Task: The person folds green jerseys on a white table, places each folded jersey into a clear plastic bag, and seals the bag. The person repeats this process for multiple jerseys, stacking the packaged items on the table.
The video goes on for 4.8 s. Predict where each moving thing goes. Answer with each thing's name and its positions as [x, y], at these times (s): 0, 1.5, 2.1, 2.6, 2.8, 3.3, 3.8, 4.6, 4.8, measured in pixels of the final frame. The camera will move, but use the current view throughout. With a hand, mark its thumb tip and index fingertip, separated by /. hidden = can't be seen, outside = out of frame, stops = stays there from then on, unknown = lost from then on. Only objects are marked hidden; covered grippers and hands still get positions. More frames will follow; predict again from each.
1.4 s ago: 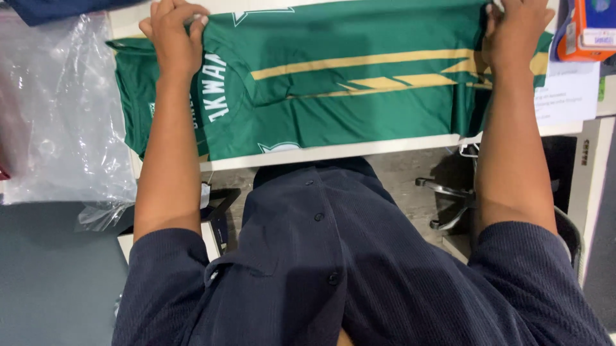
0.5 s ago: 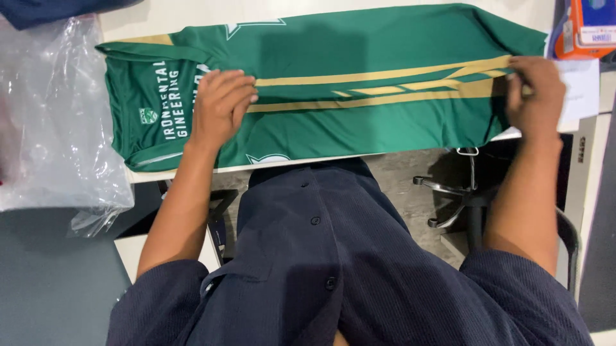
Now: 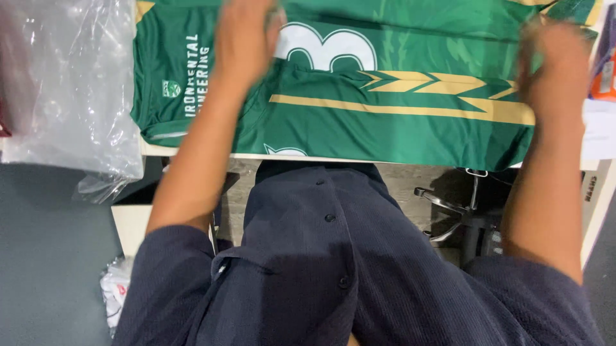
green jersey with gold stripes and number 23: [356, 77] [375, 95] [376, 88] [370, 78] [373, 83] [370, 87] [372, 87] [362, 78] [360, 73]
right hand: [531, 55]/[530, 38] [559, 212]/[551, 199] [575, 202]/[570, 193] [571, 189]/[568, 181] [571, 193]/[568, 185] [571, 196]/[569, 189] [569, 199]/[566, 193] [561, 111]/[595, 86] [569, 119]/[605, 93]

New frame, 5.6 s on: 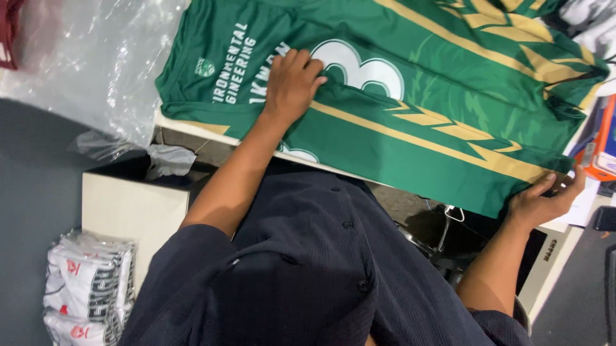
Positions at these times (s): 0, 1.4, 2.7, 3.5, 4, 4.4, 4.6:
green jersey with gold stripes and number 23: [380, 101] [378, 110] [372, 121] [374, 125] [368, 120] stops
left hand: [323, 80]/[321, 62] outside [300, 85]/[317, 71] [244, 5]/outside outside outside outside
right hand: [550, 179]/[573, 164] [527, 100]/[555, 72] [556, 187]/[554, 176] [523, 206]/[529, 195] [517, 210]/[518, 197] [527, 200]/[529, 188] [526, 182]/[543, 179]

